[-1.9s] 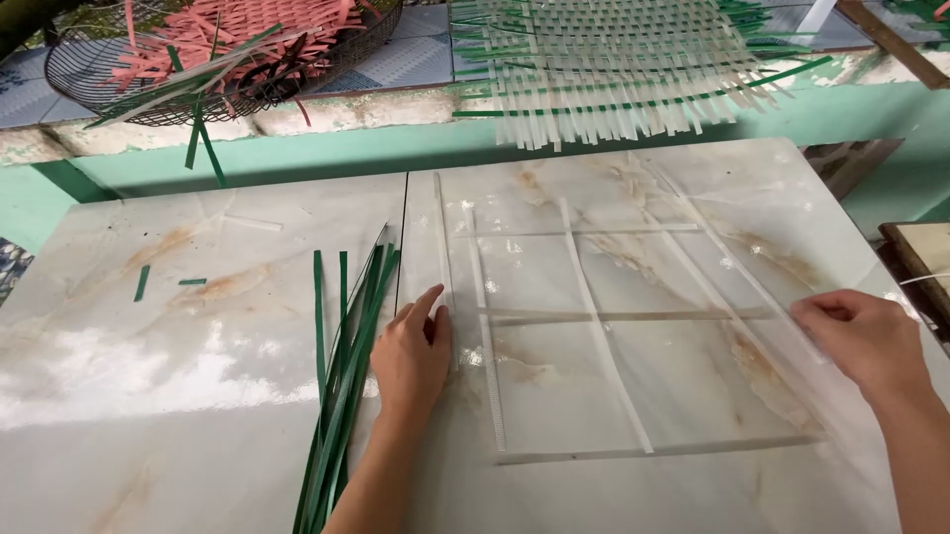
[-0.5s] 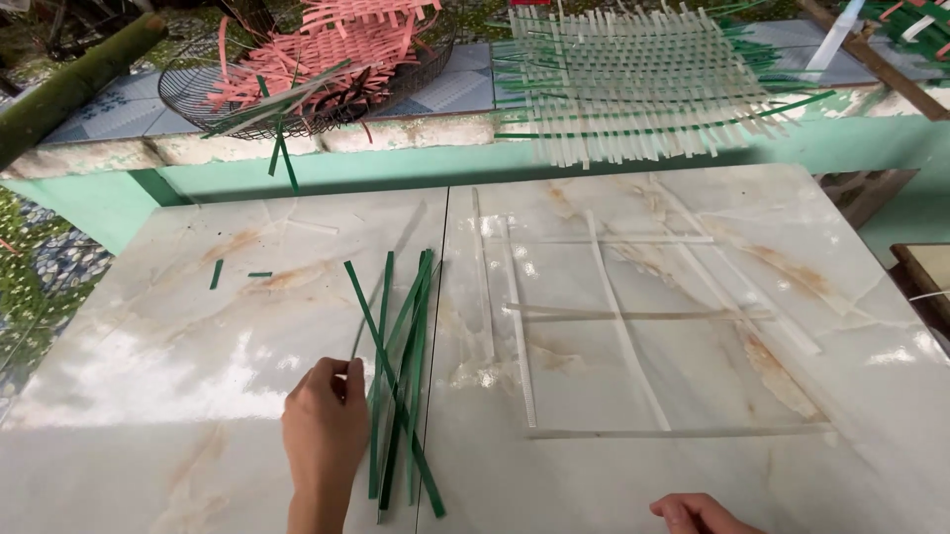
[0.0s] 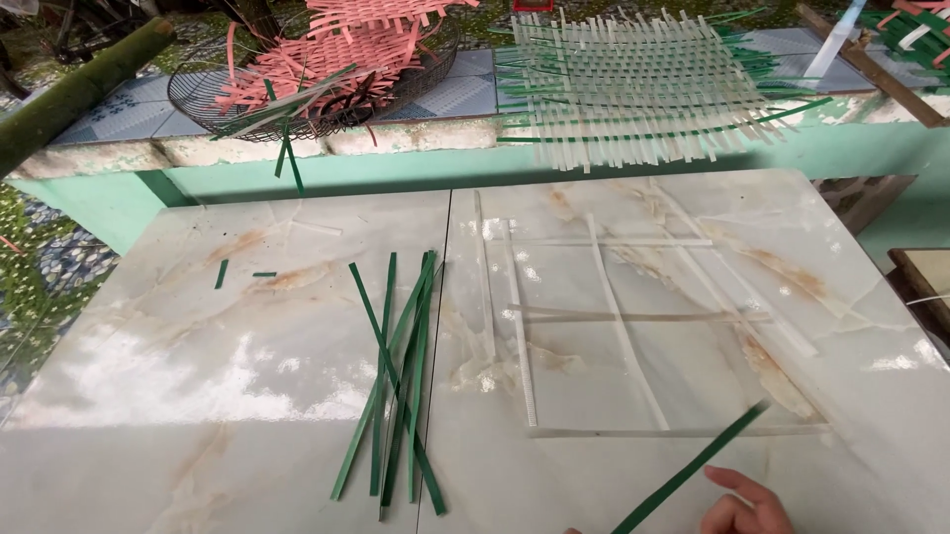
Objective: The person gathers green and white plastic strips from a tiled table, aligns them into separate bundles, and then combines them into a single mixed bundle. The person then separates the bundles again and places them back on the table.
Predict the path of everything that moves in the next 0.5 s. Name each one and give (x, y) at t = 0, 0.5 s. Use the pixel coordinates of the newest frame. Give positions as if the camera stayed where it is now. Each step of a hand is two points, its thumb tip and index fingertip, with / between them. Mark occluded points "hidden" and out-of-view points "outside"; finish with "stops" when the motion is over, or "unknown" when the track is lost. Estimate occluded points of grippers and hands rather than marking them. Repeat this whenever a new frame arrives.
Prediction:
green plastic strip: (473, 434) outside

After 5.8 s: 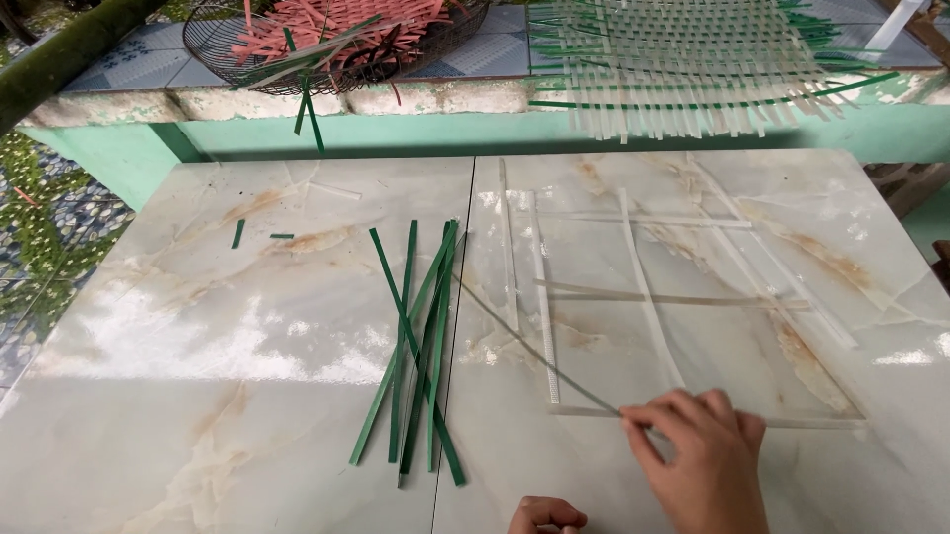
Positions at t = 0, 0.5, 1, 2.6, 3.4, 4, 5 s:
green plastic strip: (546, 363) (546, 410) (561, 416) (561, 416) (561, 416) (561, 416) (529, 432)
green plastic strip: hidden hidden hidden (941, 464) (850, 443) (840, 438) (855, 452)
right hand: (629, 429)/(626, 423) (612, 464)/(613, 461) (618, 466)/(638, 435) (902, 502)/outside (803, 451)/(815, 515) (815, 452)/(819, 512) (786, 462)/(810, 485)

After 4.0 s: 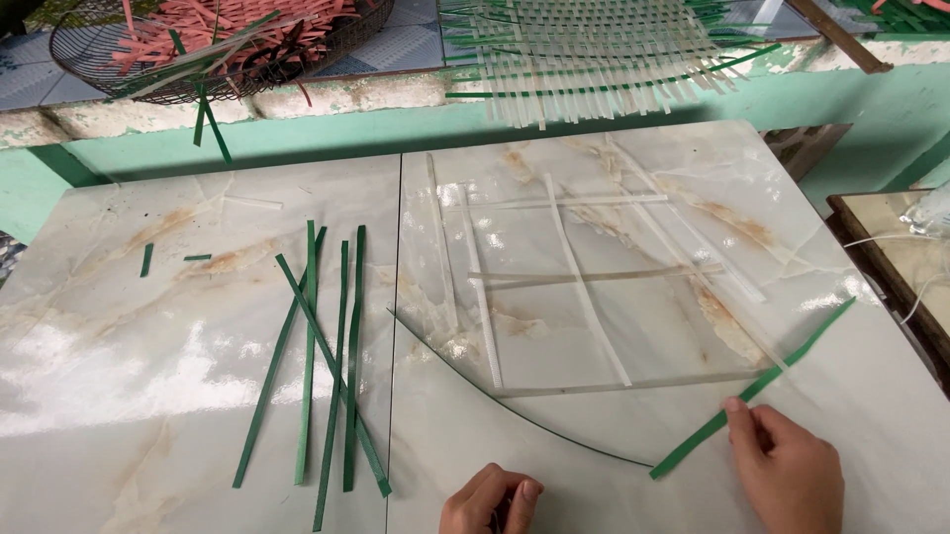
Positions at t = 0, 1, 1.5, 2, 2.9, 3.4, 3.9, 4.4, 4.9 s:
bundle of green plastic strips: (325, 366) (325, 366) (325, 366) (284, 376) (335, 352) (356, 382) (346, 378) (351, 372) (345, 362)
green plastic strip: (509, 408) (476, 427) (449, 396) hidden hidden hidden hidden hidden hidden
green plastic strip: (754, 389) (769, 398) (642, 392) (564, 388) hidden hidden hidden hidden hidden
white plastic strip: (442, 242) (442, 242) (442, 242) (442, 242) (442, 242) (440, 248) (396, 313) (389, 309) hidden
left hand: (531, 477)/(539, 500) (546, 468)/(532, 462) (441, 482)/(447, 432) (342, 427)/(331, 401) (360, 374)/(348, 346) (392, 386)/(370, 351) stops
right hand: (735, 405)/(743, 458) (714, 416)/(736, 434) unknown

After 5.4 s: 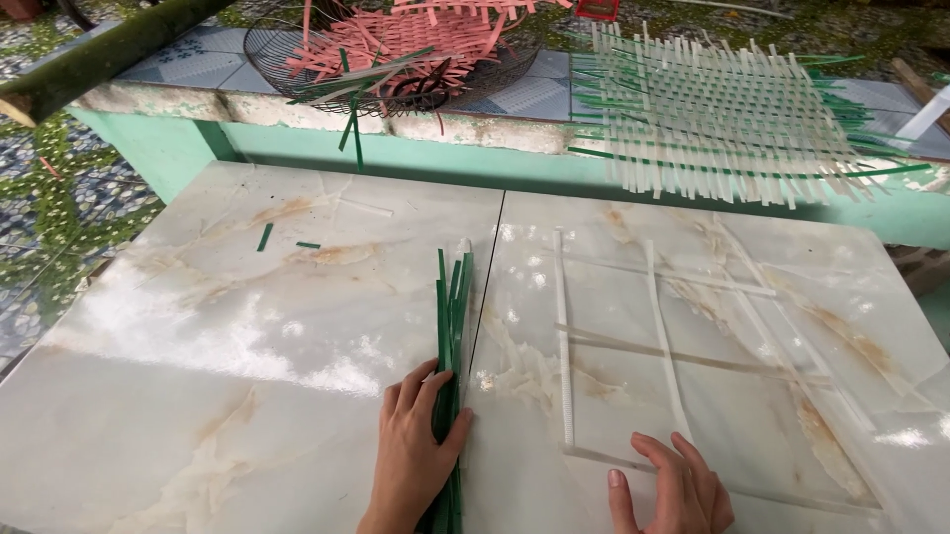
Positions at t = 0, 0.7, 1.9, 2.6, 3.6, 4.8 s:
bundle of green plastic strips: (450, 389) (448, 388) (526, 372) (499, 376) (509, 372) (508, 369)
white plastic strip: (563, 335) (563, 335) (563, 335) (563, 335) (563, 335) (543, 335)
left hand: (467, 412)/(450, 375) (469, 409)/(444, 363) (542, 383)/(517, 339) (498, 384)/(489, 355) (503, 397)/(500, 355) (502, 392)/(499, 379)

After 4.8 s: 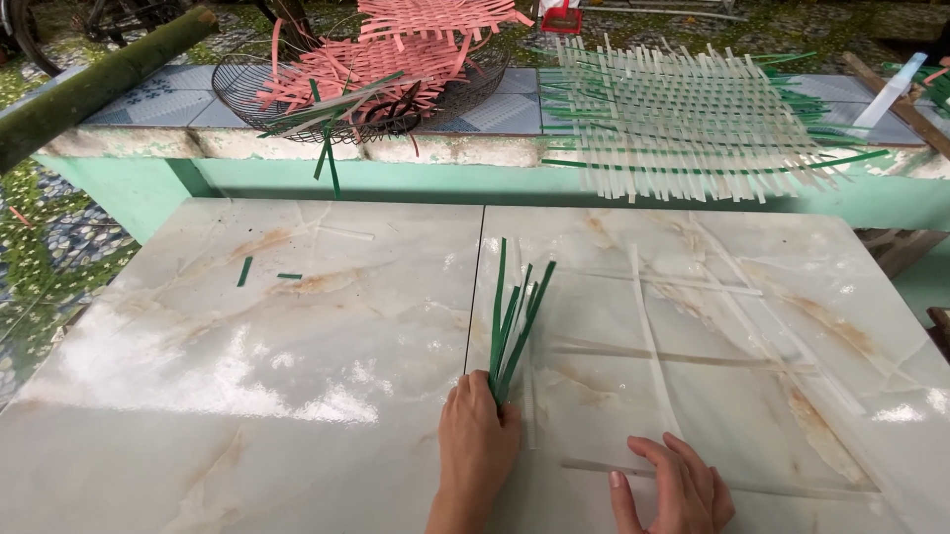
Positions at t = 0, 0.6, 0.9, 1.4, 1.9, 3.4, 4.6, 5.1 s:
bundle of green plastic strips: (500, 386) (498, 385) (505, 395) (509, 396) (494, 386) (458, 410) (462, 388) (465, 387)
bunch of white plastic strips: (684, 357) (684, 357) (684, 357) (684, 357) (684, 357) (684, 357) (770, 350) (806, 379)
white plastic strip: (531, 349) (514, 356) (533, 353) (524, 354) hidden (517, 383) stops
left hand: (496, 410)/(492, 397) (503, 402)/(491, 410) (523, 398)/(497, 410) (517, 402)/(499, 426) (506, 390)/(490, 422) (477, 399)/(470, 411) (482, 389)/(485, 394) (486, 390)/(487, 393)
right hand: (616, 475)/(631, 451) (619, 472)/(634, 450) (618, 471)/(634, 448) (562, 504)/(577, 441) (546, 520)/(554, 449) (673, 505)/(671, 484) (802, 410)/(826, 421) (850, 436)/(849, 430)

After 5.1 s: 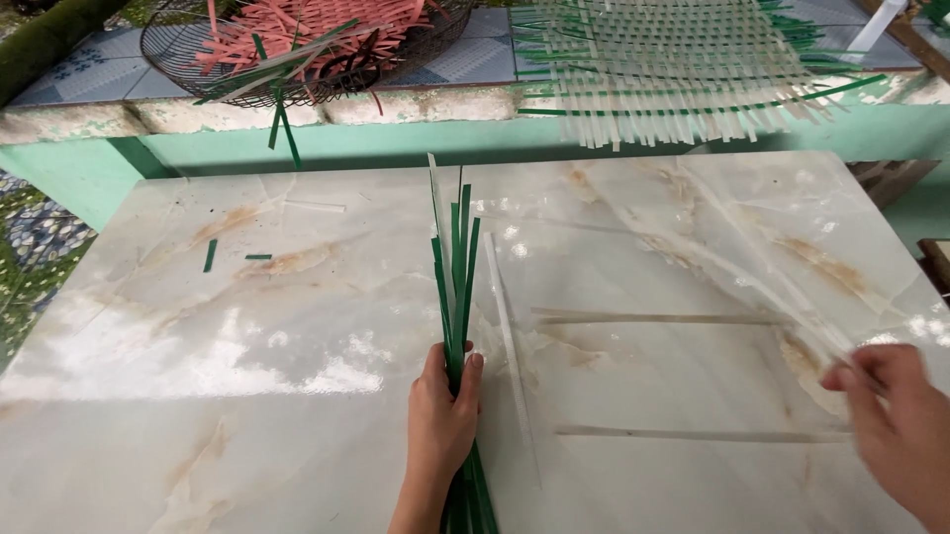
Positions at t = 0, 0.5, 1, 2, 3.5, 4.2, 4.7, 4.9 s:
bunch of white plastic strips: (802, 319) (645, 236) (633, 251) (765, 252) (690, 302) (774, 337) (721, 425) (731, 420)
right hand: (846, 373)/(845, 366) (645, 246)/(633, 229) (626, 249)/(633, 258) (779, 273)/(784, 268) (708, 309)/(708, 313) (783, 353)/(810, 361) (739, 442)/(738, 436) (745, 442)/(766, 450)

